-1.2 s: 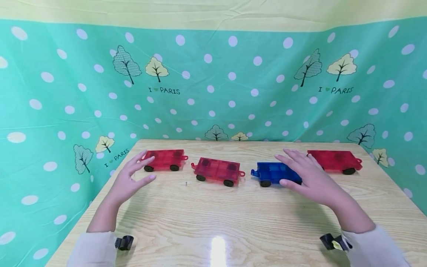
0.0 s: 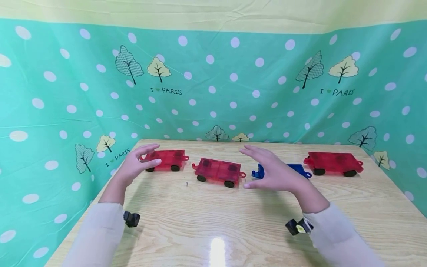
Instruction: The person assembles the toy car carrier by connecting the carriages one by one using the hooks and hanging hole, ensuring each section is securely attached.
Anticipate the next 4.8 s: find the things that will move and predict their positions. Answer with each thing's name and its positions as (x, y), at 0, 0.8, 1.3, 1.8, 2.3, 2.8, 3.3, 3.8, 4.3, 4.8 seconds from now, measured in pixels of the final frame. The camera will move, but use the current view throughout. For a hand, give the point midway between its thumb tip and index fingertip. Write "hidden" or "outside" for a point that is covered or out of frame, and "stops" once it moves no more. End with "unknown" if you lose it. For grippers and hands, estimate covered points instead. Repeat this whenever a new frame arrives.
red toy carriage: (165, 159) (165, 159) (165, 159) (165, 159) (163, 159) (163, 162) (163, 163) (162, 165) stops
left hand: (155, 153) (159, 152) (162, 151) (167, 153) (168, 157) (169, 161) (170, 163) (169, 165) stops
right hand: (239, 169) (223, 168) (217, 170) (213, 171) (212, 172) (215, 171) (215, 171) (215, 171) (212, 169) (210, 167)

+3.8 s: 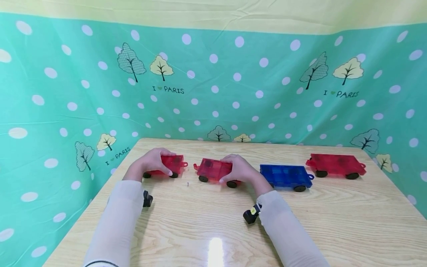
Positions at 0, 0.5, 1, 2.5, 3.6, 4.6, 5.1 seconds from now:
right hand: (217, 171) (214, 169) (211, 167) (215, 167) (215, 167) (224, 166) (228, 164)

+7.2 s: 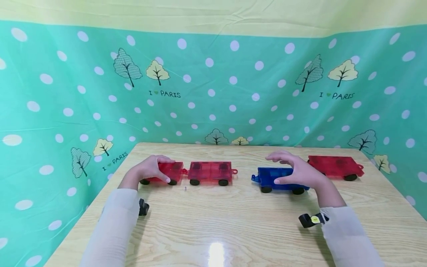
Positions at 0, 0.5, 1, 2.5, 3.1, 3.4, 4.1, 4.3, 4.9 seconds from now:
blue toy carriage: (282, 179) (282, 179) (282, 179) (286, 179) (284, 178) (282, 176) (276, 173) (274, 173) (269, 173)
left hand: (169, 172) (169, 172) (170, 172) (170, 171) (175, 166) (180, 166) (189, 168) (193, 168) (206, 167)
right hand: (270, 169) (277, 172) (284, 175) (284, 179) (283, 178) (280, 176) (274, 173) (272, 173) (267, 172)

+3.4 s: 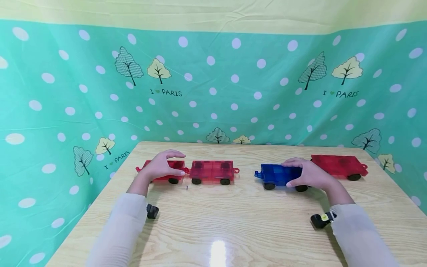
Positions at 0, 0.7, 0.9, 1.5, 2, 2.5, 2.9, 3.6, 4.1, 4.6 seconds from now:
blue toy carriage: (284, 176) (278, 172) (276, 172) (271, 172) (269, 172) (268, 172) (267, 173) (267, 172) stops
left hand: (181, 165) (190, 167) (194, 167) (207, 167) (213, 169) (218, 172) stops
right hand: (282, 176) (276, 172) (274, 172) (269, 172) (267, 172) stops

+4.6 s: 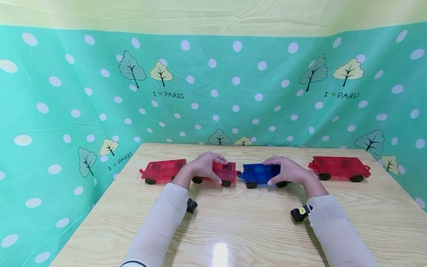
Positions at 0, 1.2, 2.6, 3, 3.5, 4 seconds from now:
right hand: (263, 174) (266, 175) (290, 173) (302, 173) (313, 172) (326, 168)

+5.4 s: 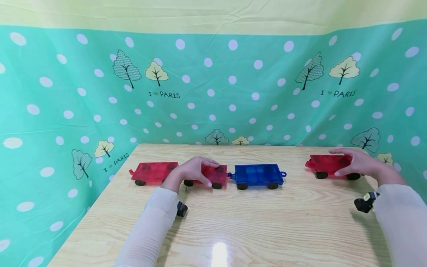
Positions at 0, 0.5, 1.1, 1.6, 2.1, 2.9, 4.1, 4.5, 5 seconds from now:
red toy carriage: (336, 166) (334, 166) (332, 169) (331, 171) (327, 174) (323, 180) (320, 182) stops
right hand: (332, 164) (330, 166) (329, 169) (328, 171) (325, 175) (320, 182) (317, 183) stops

